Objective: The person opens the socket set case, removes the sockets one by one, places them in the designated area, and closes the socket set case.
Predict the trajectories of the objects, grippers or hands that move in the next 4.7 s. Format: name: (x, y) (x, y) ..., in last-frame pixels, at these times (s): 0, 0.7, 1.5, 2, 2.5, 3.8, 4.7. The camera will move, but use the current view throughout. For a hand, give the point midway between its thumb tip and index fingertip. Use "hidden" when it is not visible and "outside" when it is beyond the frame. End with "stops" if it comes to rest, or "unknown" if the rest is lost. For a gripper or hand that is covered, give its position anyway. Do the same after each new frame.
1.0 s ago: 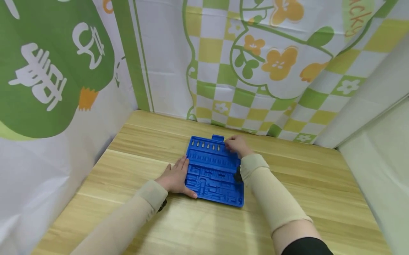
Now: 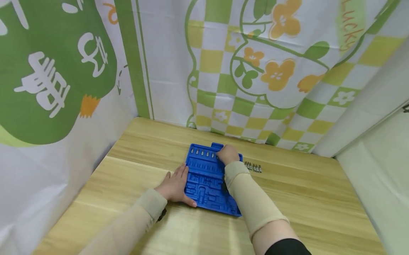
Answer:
small silver bit socket: (218, 155) (218, 154) (223, 156) (225, 156) (246, 157) (263, 169) (263, 168)
right hand: (222, 155) (223, 149) (227, 152) (229, 152) (249, 152) (267, 167) (264, 159)

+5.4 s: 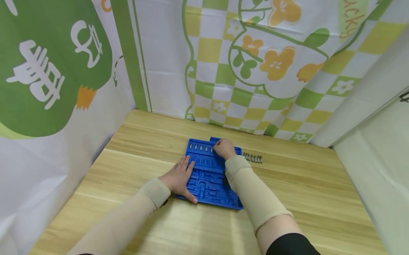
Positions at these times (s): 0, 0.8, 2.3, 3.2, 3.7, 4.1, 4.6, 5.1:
small silver bit socket: (212, 149) (212, 150) (258, 149) (266, 162) stops
right hand: (220, 149) (217, 148) (261, 144) (268, 159) (267, 158) (268, 156) (239, 140) (219, 142)

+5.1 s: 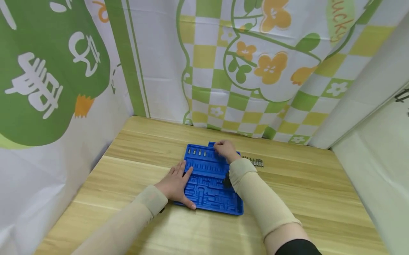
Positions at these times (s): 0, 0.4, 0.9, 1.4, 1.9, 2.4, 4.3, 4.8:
small silver bit socket: (205, 154) (205, 154) (205, 154) (205, 154) (211, 146) (241, 149) hidden (265, 164)
right hand: (217, 146) (212, 152) (208, 151) (208, 147) (217, 143) (244, 145) unknown

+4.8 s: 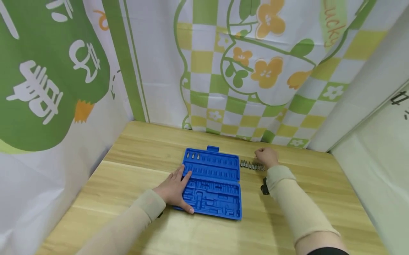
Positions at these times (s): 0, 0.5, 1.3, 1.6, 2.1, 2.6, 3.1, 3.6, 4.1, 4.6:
small silver bit socket: (199, 157) (199, 157) hidden hidden (199, 157) (199, 156) (206, 156) (236, 152) (258, 156) (271, 166)
right hand: (261, 154) (223, 148) (201, 154) (202, 153) (202, 153) (202, 154) (209, 152) (237, 148) (260, 152) (273, 162)

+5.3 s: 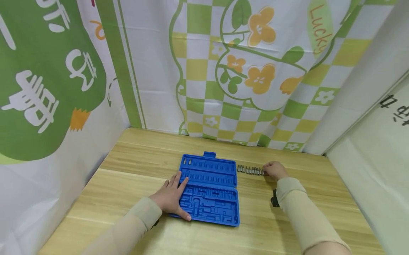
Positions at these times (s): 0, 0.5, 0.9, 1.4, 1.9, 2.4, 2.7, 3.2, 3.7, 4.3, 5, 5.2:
small silver bit socket: (190, 162) (190, 162) (190, 162) (190, 162) (190, 162) (189, 162) (189, 162) (193, 157) (217, 152) (243, 155) (267, 171) (267, 172)

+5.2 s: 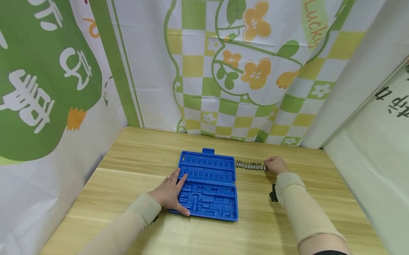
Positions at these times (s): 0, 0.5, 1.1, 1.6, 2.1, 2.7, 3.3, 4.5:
right hand: (267, 163) (266, 163) (265, 159) (212, 150) (189, 153) (187, 153) (185, 155) (192, 148)

